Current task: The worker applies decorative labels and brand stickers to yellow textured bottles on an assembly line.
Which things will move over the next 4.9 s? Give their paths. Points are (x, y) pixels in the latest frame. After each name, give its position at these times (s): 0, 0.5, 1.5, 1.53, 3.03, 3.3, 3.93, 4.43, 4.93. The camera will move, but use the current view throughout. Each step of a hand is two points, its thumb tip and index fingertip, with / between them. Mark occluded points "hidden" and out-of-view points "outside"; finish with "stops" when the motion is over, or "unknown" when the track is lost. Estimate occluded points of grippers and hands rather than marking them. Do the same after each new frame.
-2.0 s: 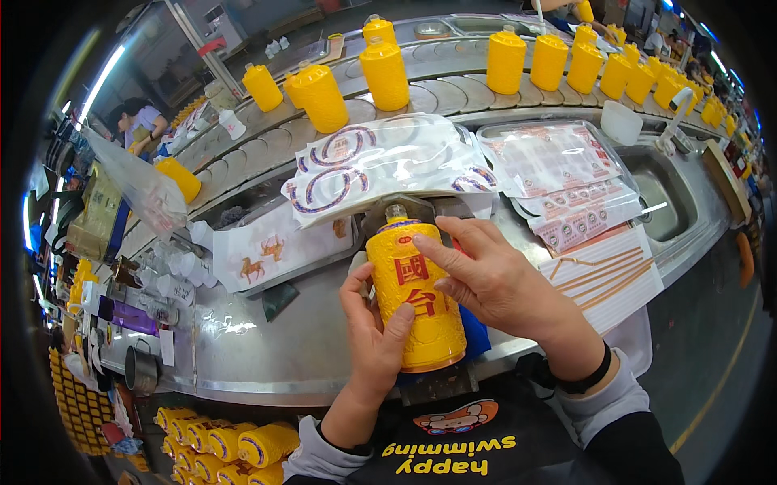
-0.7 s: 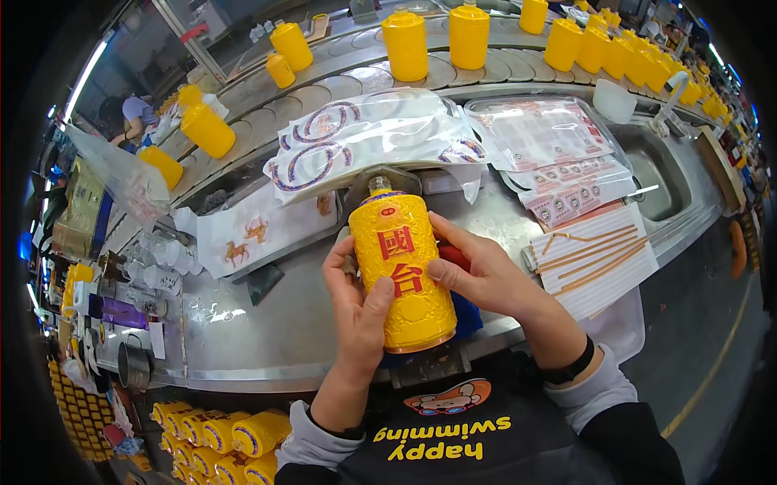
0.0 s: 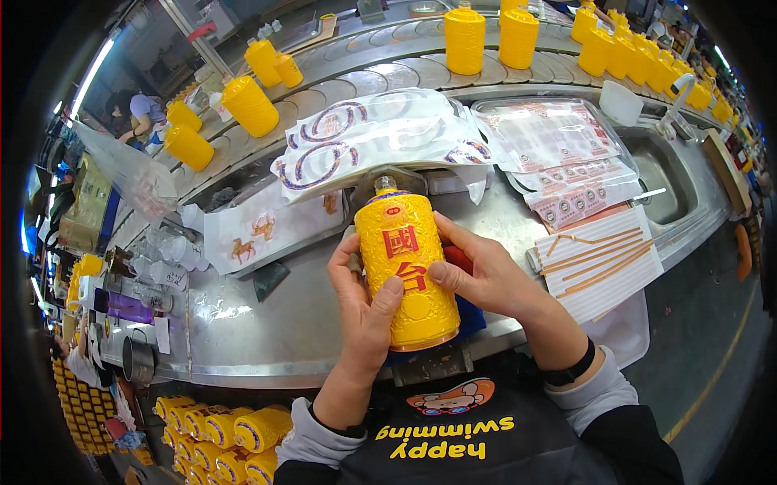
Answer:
red scraper: (458, 258) (442, 250) (402, 230) (398, 225) (473, 254) (468, 252) (455, 246) (442, 225) (450, 243)
left hand: (396, 277)/(360, 235) (401, 282)/(360, 238) (403, 285)/(362, 244) (402, 285)/(362, 244) (411, 290)/(400, 240) (385, 277)/(353, 231) (398, 275)/(356, 229) (410, 280)/(362, 234) (390, 278)/(359, 231)
right hand: (429, 269)/(431, 214) (425, 276)/(415, 215) (406, 226)/(408, 200) (396, 227)/(400, 206) (465, 241)/(468, 219) (465, 260)/(453, 226) (455, 272)/(420, 235) (438, 252)/(401, 212) (432, 260)/(433, 209)

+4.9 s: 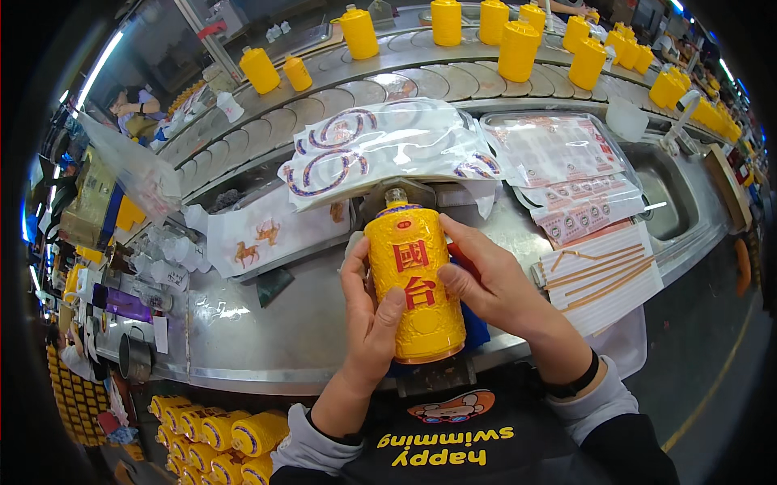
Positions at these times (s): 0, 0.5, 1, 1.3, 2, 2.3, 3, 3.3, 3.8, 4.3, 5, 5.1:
red scraper: (459, 256) hidden hidden hidden (411, 216) (434, 178) (440, 249) (462, 238) (440, 252) (470, 269) (458, 339) (454, 253)
left hand: (399, 289)/(369, 241) (397, 283)/(371, 240) (399, 238)/(380, 220) (396, 237)/(379, 216) (409, 250)/(380, 218) (412, 252)/(382, 219) (429, 320)/(411, 268) (403, 318)/(390, 274) (443, 343)/(414, 283) (450, 359)/(393, 292) (421, 346)/(369, 294) (432, 348)/(383, 289)
right hand: (441, 273)/(443, 222) (432, 288)/(444, 221) unknown

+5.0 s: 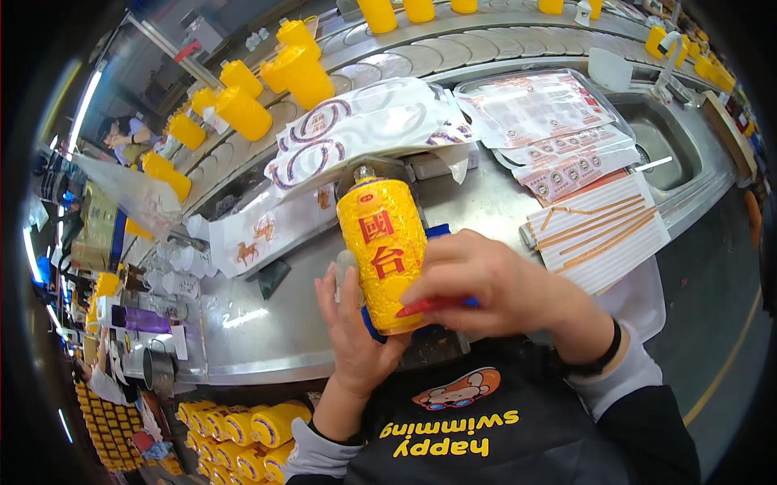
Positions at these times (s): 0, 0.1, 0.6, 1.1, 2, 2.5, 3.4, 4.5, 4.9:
yellow textured bottle with red characters: (386, 252) (403, 249) (393, 252) (391, 251) (396, 250) (403, 251) (392, 252) stops
red scraper: (435, 304) (421, 217) hidden hidden hidden hidden hidden (476, 296) (474, 293)
left hand: (413, 319)/(350, 269) (423, 319)/(361, 262) (411, 318)/(341, 269) (409, 322)/(336, 270) (416, 317)/(346, 272) (424, 321)/(366, 274) (398, 294)/(357, 248) (400, 306)/(357, 247) (401, 307)/(358, 248)
right hand: (431, 316)/(422, 305) (414, 228)/(415, 218) (627, 173)/(611, 156) (609, 174)/(600, 163) (561, 117)/(557, 114) (537, 113)/(530, 113) (461, 320)/(433, 291) (468, 312)/(430, 294) (468, 313)/(429, 294)

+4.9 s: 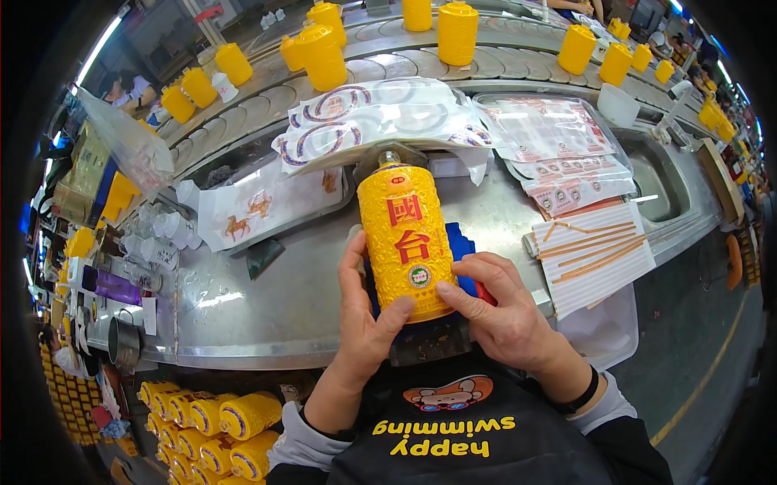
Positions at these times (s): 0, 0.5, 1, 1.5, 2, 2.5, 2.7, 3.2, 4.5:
red scraper: (483, 291) (482, 294) (483, 293) (483, 293) (482, 294) (482, 294) (482, 294) (483, 291) (459, 295)
left hand: (411, 298)/(366, 235) (399, 298)/(360, 233) (400, 295)/(363, 234) (393, 294)/(362, 232) (403, 297)/(364, 233) (401, 298)/(362, 234) (401, 298)/(362, 233) (404, 300)/(362, 232) (418, 341)/(420, 312)

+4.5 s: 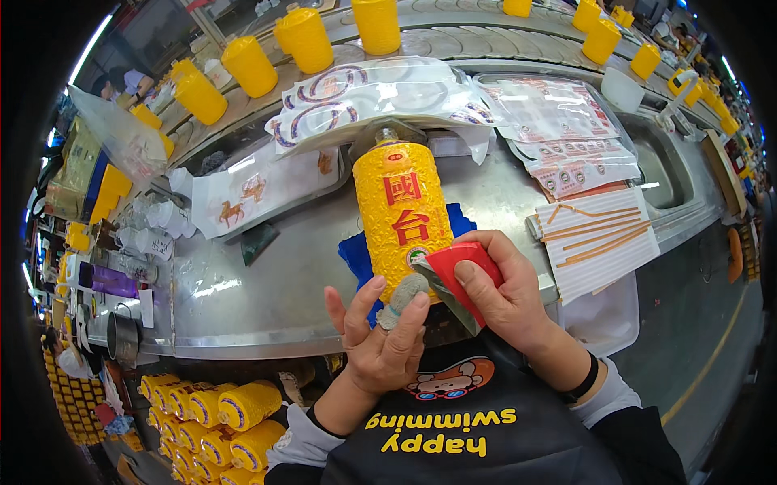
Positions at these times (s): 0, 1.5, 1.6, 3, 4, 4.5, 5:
red scraper: (461, 279) (484, 252) (487, 256) (469, 279) (475, 276) (477, 278) (470, 280)
left hand: (419, 327)/(421, 297) (433, 326)/(428, 291) (423, 318)/(413, 279) (412, 275)/(369, 224) (417, 274)/(369, 217) (405, 272)/(367, 221) (423, 317)/(426, 286)
right hand: (459, 268)/(459, 246) (479, 247)/(482, 220) (478, 253)/(479, 227) (463, 269)/(469, 251) (470, 264)/(473, 247) (471, 263)/(476, 245) unknown

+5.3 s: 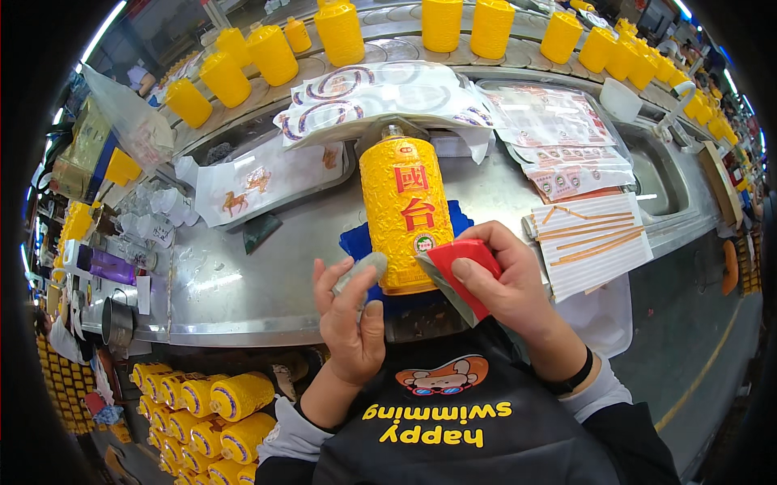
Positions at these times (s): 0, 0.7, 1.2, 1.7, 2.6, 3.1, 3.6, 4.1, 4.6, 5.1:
yellow textured bottle with red characters: (407, 213) (416, 205) (405, 206) (398, 218) (406, 216) (406, 215) (404, 216) (410, 214) (416, 218) (293, 441)
red scraper: (461, 274) (498, 257) (445, 266) (418, 311) (484, 260) (479, 233) (443, 189) (420, 194) (503, 226) (494, 212)
round green and white sticker: (425, 244) (418, 248) (401, 246) (405, 254) hidden hidden hidden hidden hidden hidden
left hand: (377, 302)/(370, 271) (415, 307)/(424, 281) (385, 298)/(377, 267) (411, 293)/(355, 237) (416, 287)/(363, 228) (418, 293)/(370, 234) (410, 292)/(359, 217) (342, 174)/(369, 167) (396, 130)/(416, 142) (211, 419)/(216, 392)
right hand: (463, 260)/(464, 244) (483, 269)/(484, 248) (438, 260)/(436, 240) (432, 308)/(428, 295) (479, 270)/(484, 246) (470, 232)/(470, 214) (427, 180)/(433, 166) (417, 190)/(425, 176) (492, 217)/(493, 200) (499, 194)/(481, 173)

